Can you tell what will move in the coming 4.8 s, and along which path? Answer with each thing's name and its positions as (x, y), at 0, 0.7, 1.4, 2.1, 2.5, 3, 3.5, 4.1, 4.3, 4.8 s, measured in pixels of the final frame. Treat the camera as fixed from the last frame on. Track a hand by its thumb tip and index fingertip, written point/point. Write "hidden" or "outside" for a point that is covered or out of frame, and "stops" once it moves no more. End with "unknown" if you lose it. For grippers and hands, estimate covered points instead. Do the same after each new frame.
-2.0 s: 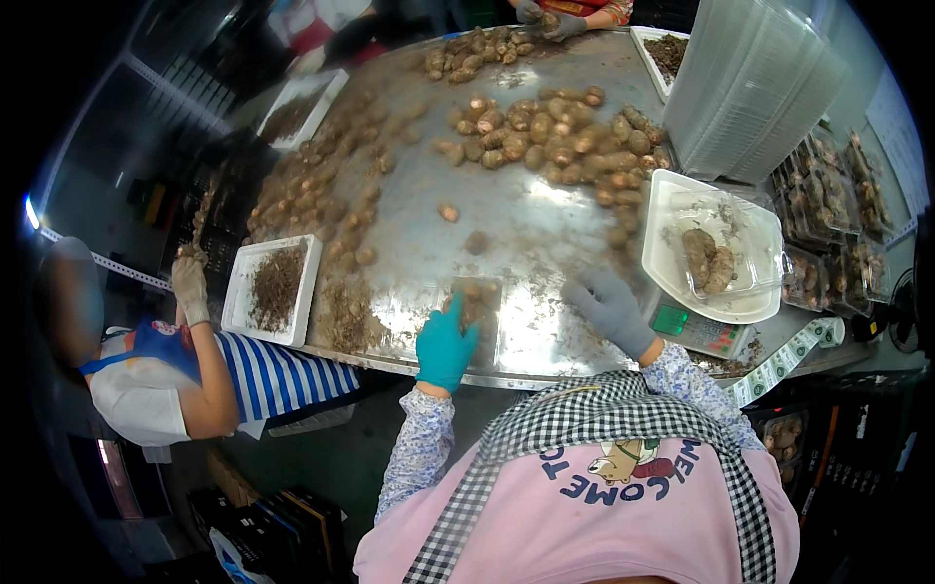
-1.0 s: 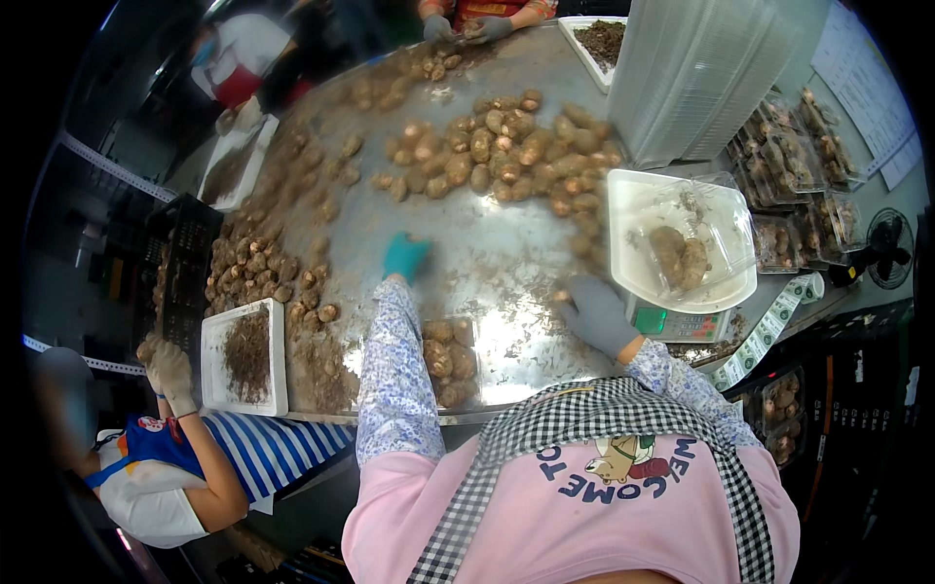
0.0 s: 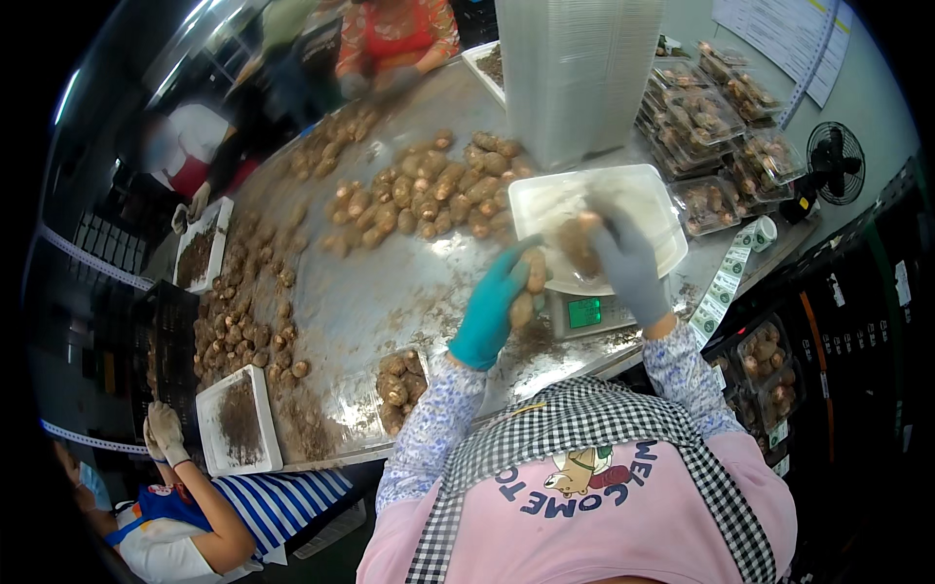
clear plastic clamshell box: (596, 231) (596, 231) (596, 231) (596, 231) (596, 231) (595, 222) (591, 207) (598, 222) (598, 222) (584, 221)
small brown taro: (522, 308) (534, 294) (534, 292) (514, 302) (560, 255) (577, 253) stops
brown taro with pale tip: (584, 228) (568, 210) (568, 210) (568, 210) (568, 210) (568, 210) (568, 210) (568, 210) hidden hidden
round brown taro: hidden hidden hidden hidden hidden hidden (448, 215) (533, 285) (551, 207) (551, 207)
large oval taro: hidden hidden hidden hidden hidden hidden hidden (384, 302) (384, 302) (334, 277)
left hand: (527, 264)/(532, 238) (499, 276)/(530, 268) (514, 297)/(538, 282) (515, 319)/(501, 284) (532, 320)/(526, 291) (461, 239)/(454, 222) (452, 210)/(462, 201) (509, 292)/(528, 275) (524, 301)/(527, 286) (340, 288)/(321, 274)
right hand: (591, 230)/(586, 207) (549, 310)/(535, 270) (557, 283)/(550, 265) (534, 304)/(520, 283) (569, 266)/(569, 241) (605, 252)/(606, 241) (583, 268)/(581, 263) (529, 302)/(527, 257) (592, 221)/(602, 192) (607, 228)/(603, 202)

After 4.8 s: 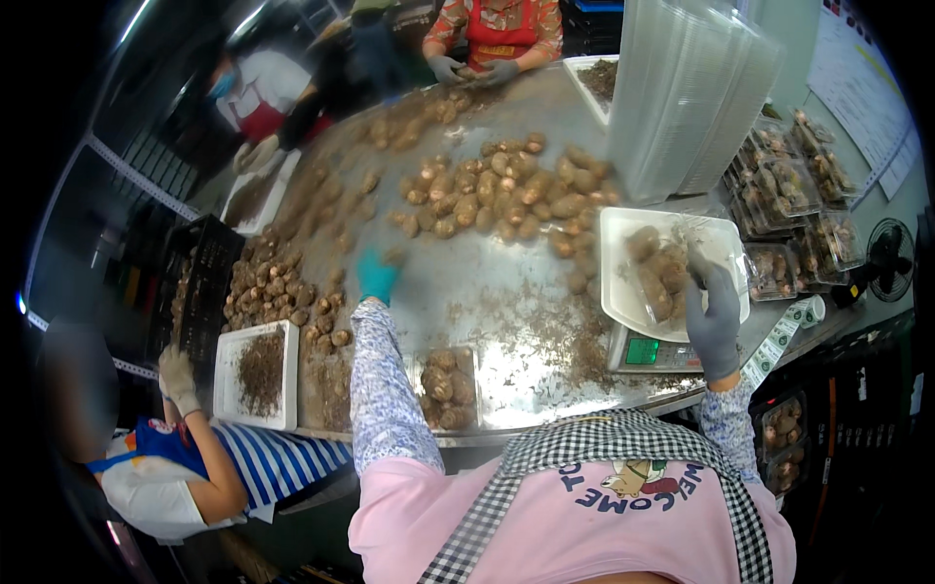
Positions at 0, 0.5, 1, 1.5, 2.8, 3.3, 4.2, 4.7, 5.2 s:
large oval taro: (393, 257) (459, 235) (686, 347) (711, 408) (588, 379) (450, 378) hidden hidden hidden
oval brown taro: hidden hidden hidden hidden hidden (392, 318) (479, 257) (572, 327) (650, 311)
left hand: (393, 268)/(376, 250) (468, 256)/(458, 226) (604, 336)/(604, 273) (578, 335)/(622, 329) (553, 346)/(566, 333) (472, 388)/(445, 365) (485, 273)/(475, 248) (586, 348)/(566, 270) (573, 337)/(570, 313)
right hand: (692, 280)/(695, 255) (677, 301)/(673, 282) (648, 328)/(650, 315) (637, 333)/(638, 324) (594, 362)/(591, 354) (570, 377)/(560, 363) (582, 371)/(581, 362) (563, 352)/(565, 308) (636, 332)/(648, 305)

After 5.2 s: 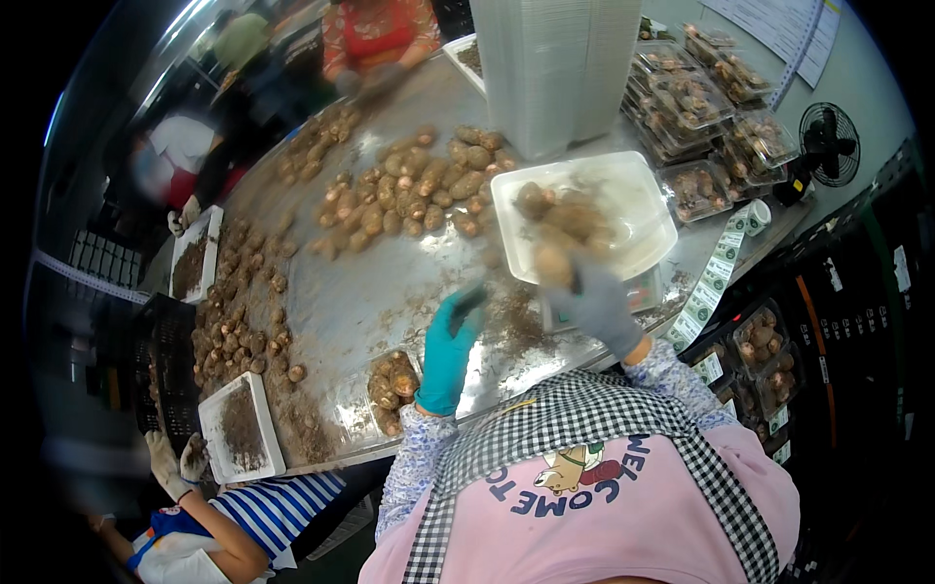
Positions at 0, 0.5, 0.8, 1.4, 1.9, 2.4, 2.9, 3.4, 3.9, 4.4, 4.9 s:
oval brown taro: (552, 264) (590, 236) stops
brown taro with pink tip: hidden hidden (468, 211) (490, 252) (555, 177) stops
oblong brown taro: hidden hidden hidden hidden hidden hidden hidden (500, 257) (481, 301) (559, 271) (551, 213)
round taro with pale tip: hidden hidden hidden hidden hidden hidden hidden hidden (481, 346) (491, 342) (496, 315)
left hand: (481, 310)/(478, 288) (457, 261)/(455, 251) (482, 221)/(454, 208) (505, 276)/(478, 227) (532, 193)/(527, 168) (515, 245)/(507, 231) (445, 252)/(443, 242) (514, 262)/(500, 248) (487, 304)/(492, 291) (493, 307)/(500, 295) (471, 300)/(504, 282)
right hand: (544, 289)/(555, 258) (617, 241)/(608, 207) (627, 246)/(621, 224) (585, 237)/(580, 234) (684, 227)/(672, 223) (682, 238)/(663, 242) (661, 246)/(644, 254) (663, 251)/(646, 262) (543, 294)/(538, 266) (571, 273)/(563, 252) (563, 224)/(566, 202)

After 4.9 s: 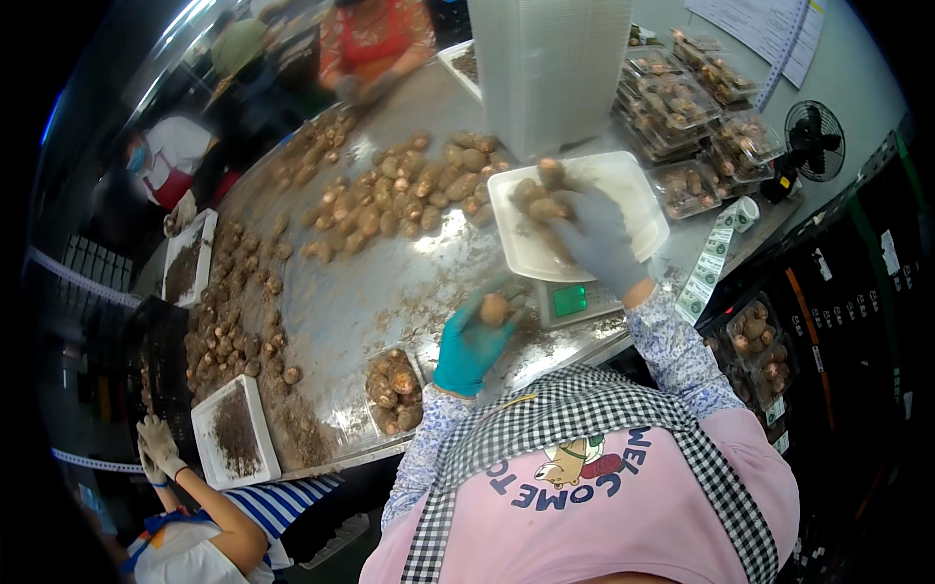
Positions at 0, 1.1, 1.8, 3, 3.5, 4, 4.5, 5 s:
clear plastic clamshell box: (579, 213) (579, 213) (579, 213) (579, 213) (579, 213) (583, 209) (594, 201) (585, 200)
oblong brown taro: (548, 209) (550, 210) (550, 210) (505, 239) (454, 243) hidden hidden hidden
round taro with pale tip: (495, 308) (519, 297) hidden (501, 295) (457, 284) hidden hidden hidden
small brown taro: hidden hidden (486, 260) hidden (556, 212) stops
left hand: (471, 294)/(502, 277) (519, 308)/(510, 274) (481, 256)/(489, 251) (490, 250)/(505, 230) (448, 242)/(448, 223) (491, 146)/(487, 143) (556, 208)/(558, 196) (507, 164)/(504, 168)
right hand: (559, 219)/(562, 198) (543, 326)/(536, 316) (544, 361)/(546, 359) (518, 245)/(515, 222) (686, 220)/(672, 217) (639, 212)/(636, 207) (640, 195)/(640, 190) (642, 182)/(640, 175)

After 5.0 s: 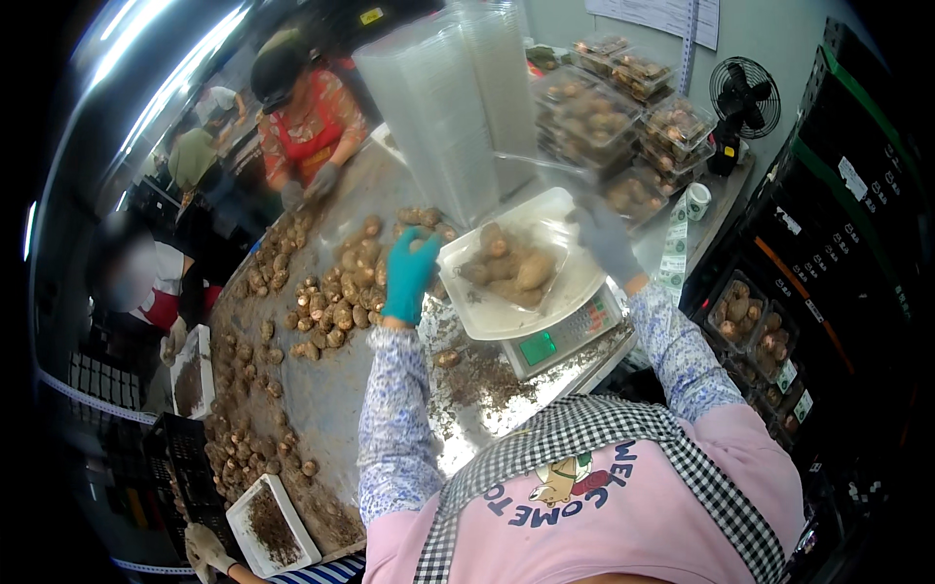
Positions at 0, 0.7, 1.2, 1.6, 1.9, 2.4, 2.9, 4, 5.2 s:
clear plastic clamshell box: (523, 251) (511, 258) (511, 258) (518, 266) (518, 276) (522, 276) (616, 296) (813, 367) hidden
round taro with pale tip: hidden hidden (446, 300) (461, 332) (489, 360) (508, 354) (535, 345) (493, 375) hidden
left hand: (443, 239)/(444, 241) (467, 274)/(467, 265) (469, 271)/(473, 277) (483, 302)/(483, 314) (505, 324)/(511, 333) (467, 277)/(474, 255) (558, 352)/(563, 304) (490, 335)/(502, 325) (460, 428)/(459, 426)
right hand: (578, 213)/(576, 206) (570, 280)/(563, 270) (575, 272)/(572, 270) (582, 281)/(579, 276) (589, 265)/(580, 260) (549, 331)/(539, 310) (639, 324)/(616, 285) (811, 358)/(828, 353) (427, 40)/(425, 38)

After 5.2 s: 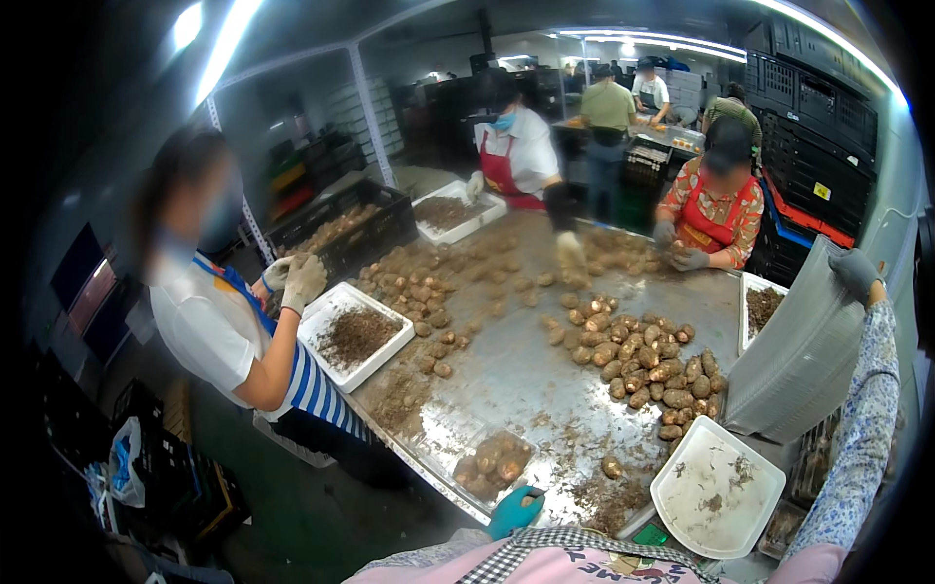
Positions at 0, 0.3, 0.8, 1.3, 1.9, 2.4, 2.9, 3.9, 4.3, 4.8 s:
left hand: (541, 499)/(539, 495) (546, 513)/(538, 499) (558, 512)/(554, 504) (556, 513)/(551, 505) (549, 519)/(547, 513) (548, 517)/(543, 511) (540, 509)/(535, 504) (541, 510)/(539, 508) (529, 507)/(528, 507) (540, 509)/(536, 506)

